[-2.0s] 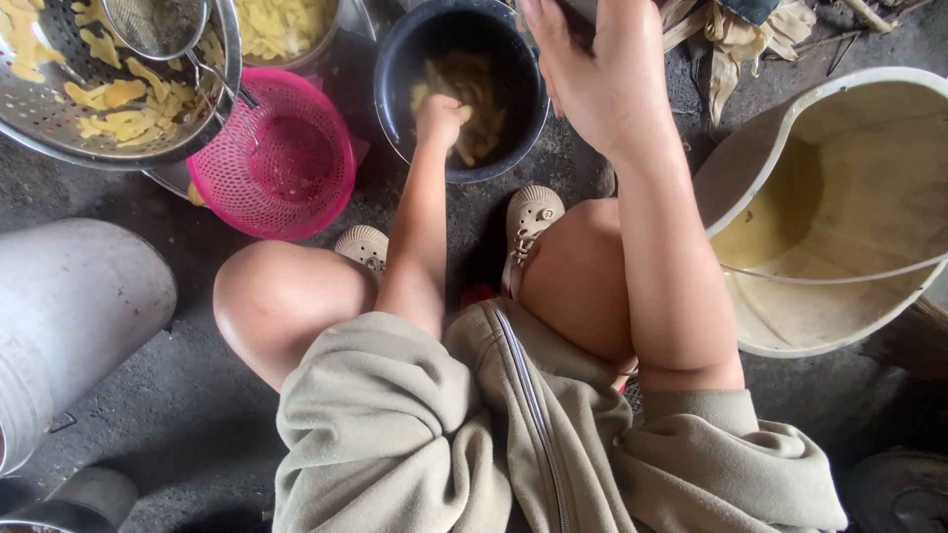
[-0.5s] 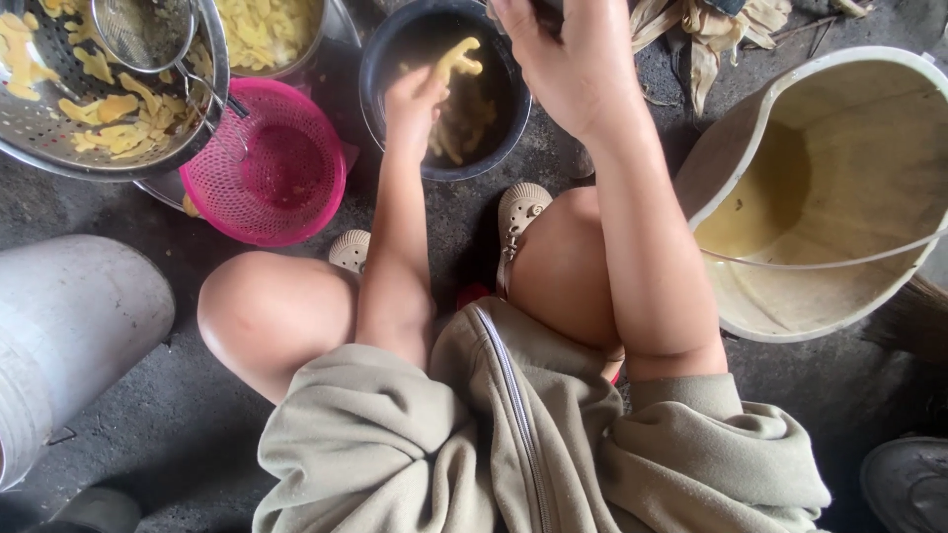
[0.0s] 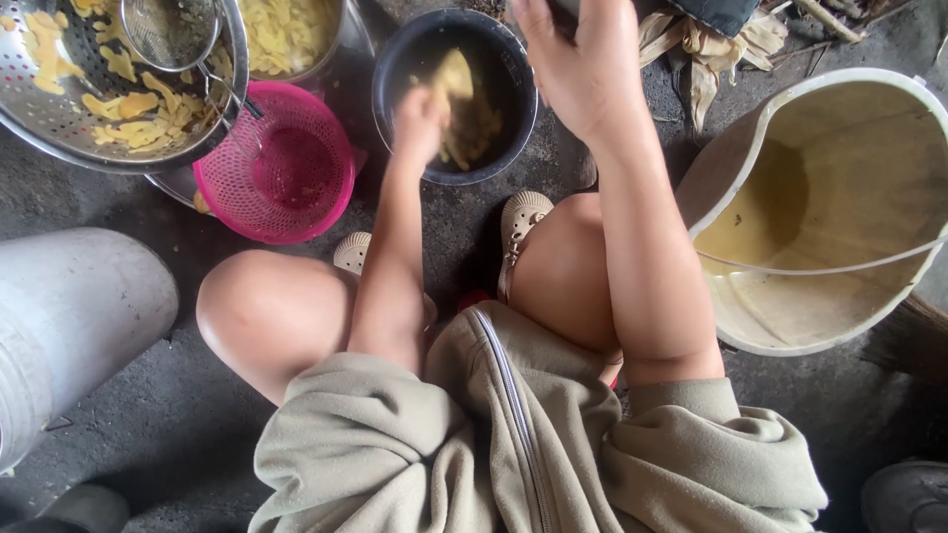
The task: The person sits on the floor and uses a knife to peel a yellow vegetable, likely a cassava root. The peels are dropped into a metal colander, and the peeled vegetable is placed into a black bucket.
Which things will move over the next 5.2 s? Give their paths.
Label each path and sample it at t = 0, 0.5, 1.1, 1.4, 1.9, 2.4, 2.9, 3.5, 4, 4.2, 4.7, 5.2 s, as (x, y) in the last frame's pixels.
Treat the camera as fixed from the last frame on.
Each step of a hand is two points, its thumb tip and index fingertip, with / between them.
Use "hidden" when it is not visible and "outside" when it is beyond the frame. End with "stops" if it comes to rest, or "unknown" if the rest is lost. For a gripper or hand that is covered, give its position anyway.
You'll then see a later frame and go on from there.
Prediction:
knobby yellow root piece: (452, 77) (459, 78) (412, 40) (369, 39) (362, 47) (344, 44) (383, 54) (461, 72) (449, 99) (397, 85) (383, 94) (402, 99)
broad knife with dark handle: (563, 15) (582, 120) (555, 41) (471, 20) (507, 20) (527, 9) (581, 16) (548, 57) (559, 66) (563, 59) (497, 38) (499, 27)
left hand: (435, 100)/(440, 101) (440, 105)/(446, 77) (400, 26)/(421, 35) (370, 68)/(373, 44) (356, 72)/(340, 14) (333, 68)/(316, 20) (362, 70)/(343, 34) (430, 106)/(432, 79) (452, 128)/(422, 72) (416, 109)/(393, 84) (398, 114)/(378, 86) (415, 118)/(398, 102)
right hand: outside/(538, 31) outside (522, 7)/(527, 29) (473, 55)/(508, 75) (495, 52)/(516, 72) (506, 29)/(525, 70) (544, 4)/(547, 42) (486, 53)/(535, 91) (502, 46)/(527, 78) (525, 29)/(542, 82) (480, 55)/(518, 80) (485, 61)/(520, 93)

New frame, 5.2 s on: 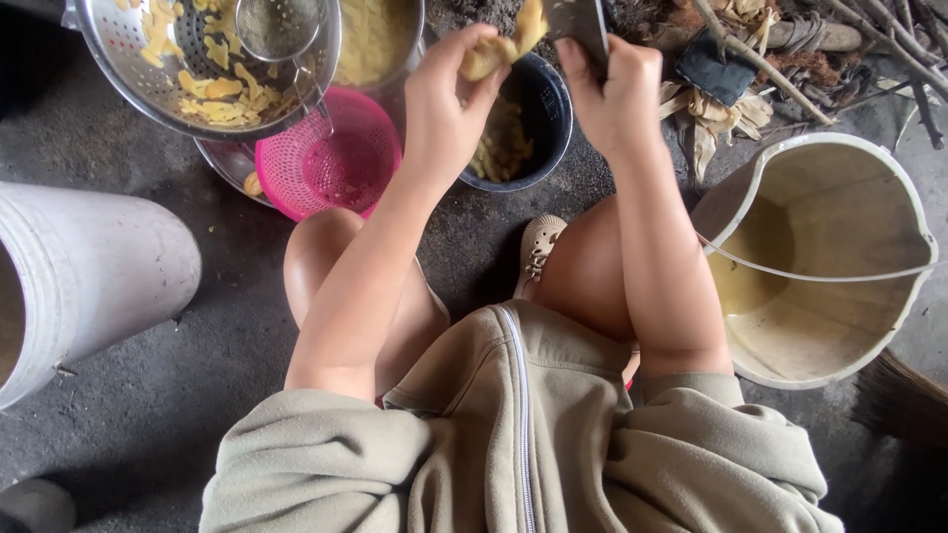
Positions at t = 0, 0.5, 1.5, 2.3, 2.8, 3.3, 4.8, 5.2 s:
knobby yellow root piece: (507, 47) (518, 49) (501, 47) (508, 50) (439, 47) (432, 22) (419, 8) (402, 9)
broad knife with dark handle: (576, 21) (597, 4) (585, 25) (618, 19) (584, 16) (566, 7) (473, 46) (465, 42)
left hand: (510, 68)/(505, 47) (495, 82)/(496, 43) (500, 67)/(487, 38) (504, 73)/(492, 41) (419, 19)/outside (446, 54)/outside (458, 42)/(432, 5) (453, 43)/(419, 6)
right hand: (563, 43)/(581, 81) (581, 23)/(596, 57) (562, 27)/(579, 69) (590, 10)/(599, 58) (568, 40)/(587, 85) (555, 59)/(589, 92) (526, 89)/(567, 105) (521, 90)/(563, 104)

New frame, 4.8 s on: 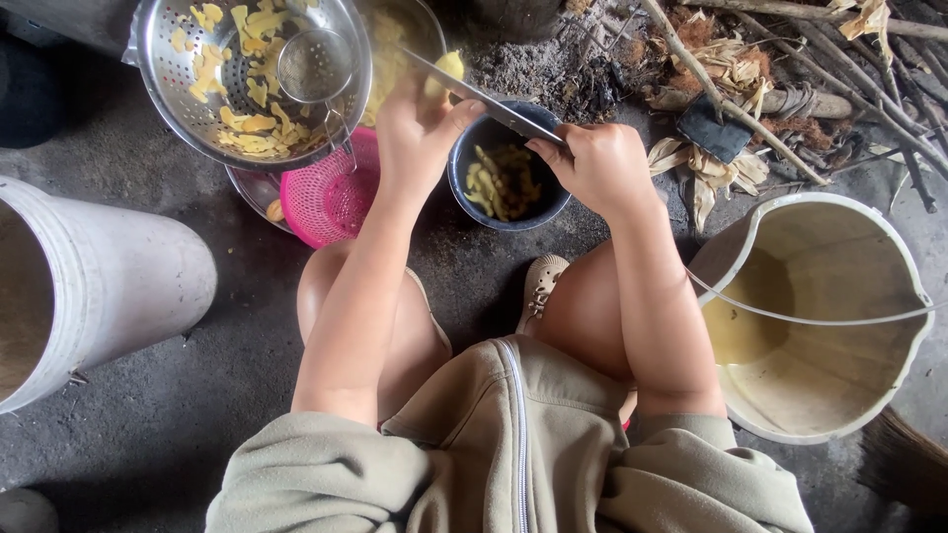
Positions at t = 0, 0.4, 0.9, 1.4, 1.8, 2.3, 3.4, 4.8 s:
knobby yellow root piece: (444, 74) (429, 74) (425, 80) (426, 74) (418, 64) (422, 61) (459, 82) (515, 127)
broad knife with dark handle: (489, 105) (482, 101) (485, 104) (485, 104) (481, 100) (482, 104) (503, 91) (580, 94)
left hand: (476, 104)/(455, 72) (472, 105)/(444, 71) (468, 99)/(441, 90) (471, 105)/(432, 66) (471, 101)/(417, 48) (472, 102)/(423, 48) (482, 107)/(454, 112) (532, 164)/(509, 114)
right hand: (534, 144)/(571, 159) (530, 145)/(568, 158) (528, 141)/(565, 156) (530, 147)/(570, 162) (528, 144)/(569, 159) (529, 147)/(567, 161) (534, 135)/(564, 147) (559, 97)/(588, 136)

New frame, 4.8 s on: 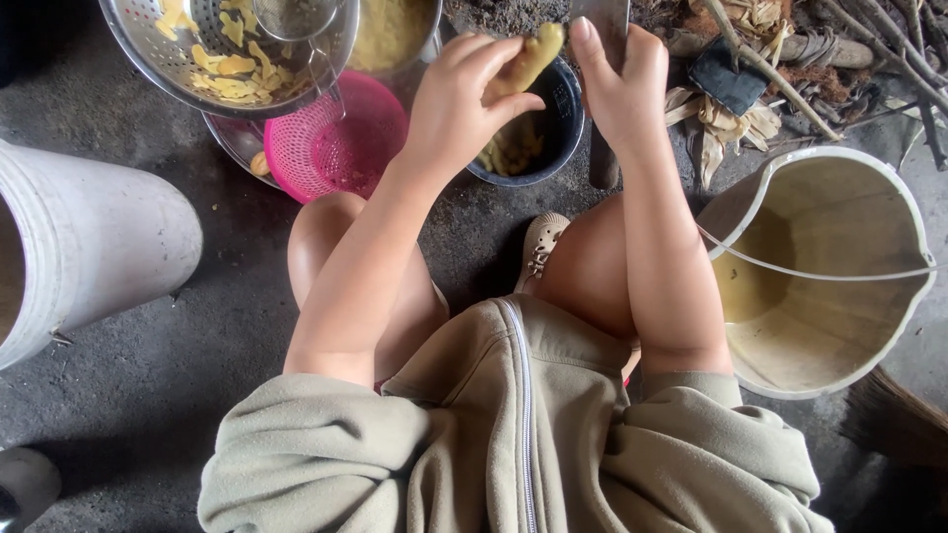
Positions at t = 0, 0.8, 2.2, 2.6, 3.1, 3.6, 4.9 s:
knobby yellow root piece: (527, 62) (546, 70) (488, 33) (501, 35) (515, 42) (515, 47) (515, 54)
broad knife with dark handle: (600, 24) (595, 35) (648, 30) (568, 28) (586, 34) (584, 38) (575, 59)
left hand: (544, 106)/(521, 45) (543, 91)/(520, 32) (506, 52)/(493, 48) (510, 59)/(506, 42) (522, 67)/(515, 50) (526, 68)/(517, 48) (526, 63)/(520, 67)
right hand: (577, 26)/(606, 74) (565, 42)/(570, 80) (621, 19)/(625, 63) (567, 44)/(594, 78) (579, 52)/(585, 98) (578, 43)/(589, 93) (591, 18)/(604, 81)

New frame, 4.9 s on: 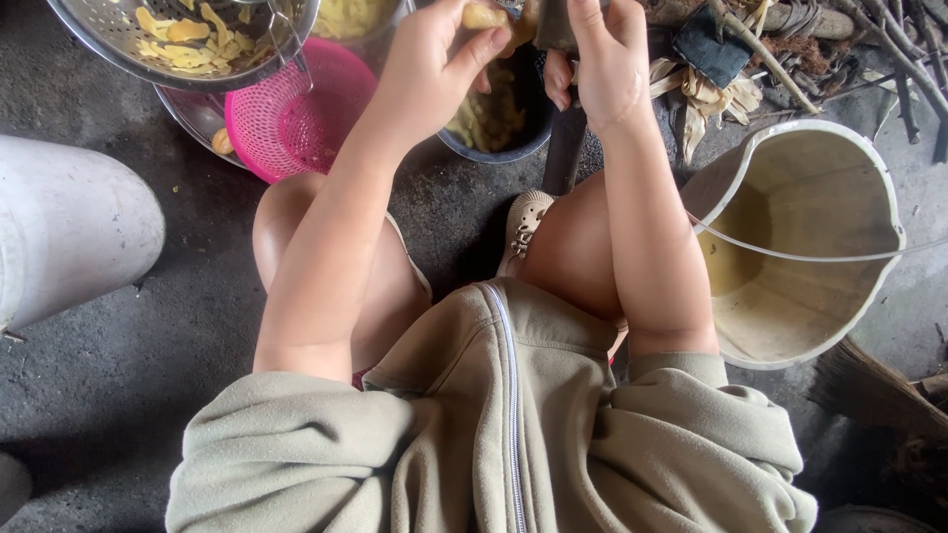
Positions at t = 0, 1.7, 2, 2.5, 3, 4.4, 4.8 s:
knobby yellow root piece: (496, 19) (462, 14) (477, 11) (485, 14) (489, 10) (508, 16) (499, 7)
broad knife with dark handle: (560, 27) (591, 20) (614, 13) (606, 12) (575, 2) (577, 27) (580, 16)
left hand: (508, 30)/(501, 34) (490, 11)/(493, 3) (482, 14)/(482, 26) (483, 33)/(469, 26) (484, 30)/(471, 27) (497, 44)/(487, 12) (489, 37)/outside
right hand: outside/(590, 50) (549, 12)/(597, 54) outside (581, 1)/outside (554, 5)/(598, 38) (575, 5)/(575, 26) outside

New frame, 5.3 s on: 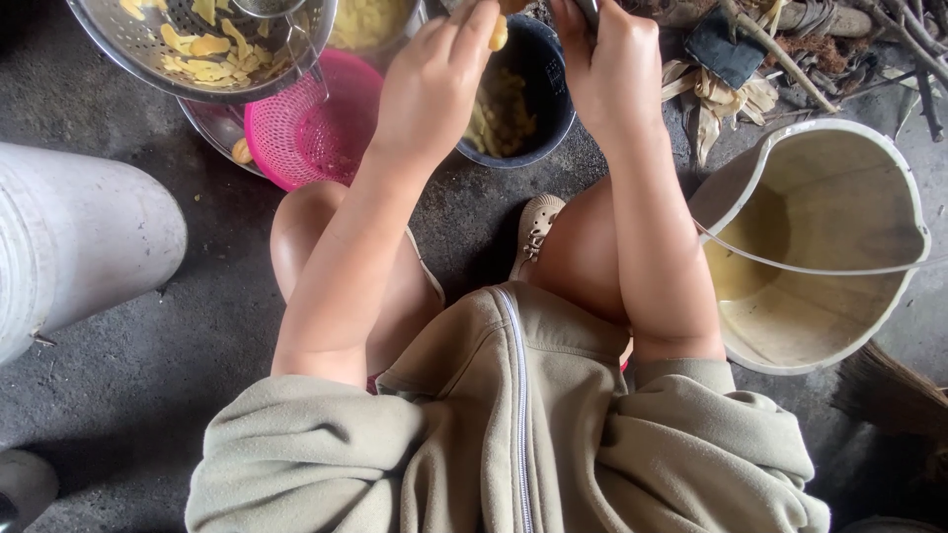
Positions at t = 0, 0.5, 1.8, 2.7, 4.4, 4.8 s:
knobby yellow root piece: (501, 22) (517, 28) (505, 21) (496, 21) (494, 22) (479, 15)
broad knife with dark handle: (587, 10) (592, 35) (640, 18) (576, 8) hidden (587, 17)
left hand: (487, 34)/outside (490, 57)/(499, 24) (489, 35)/(496, 17) (488, 31)/outside (494, 39)/(498, 20) (485, 30)/(472, 0)
right hand: (562, 4)/(586, 34) (587, 14)/(608, 35) outside/(642, 30) (553, 4)/(596, 44) unknown

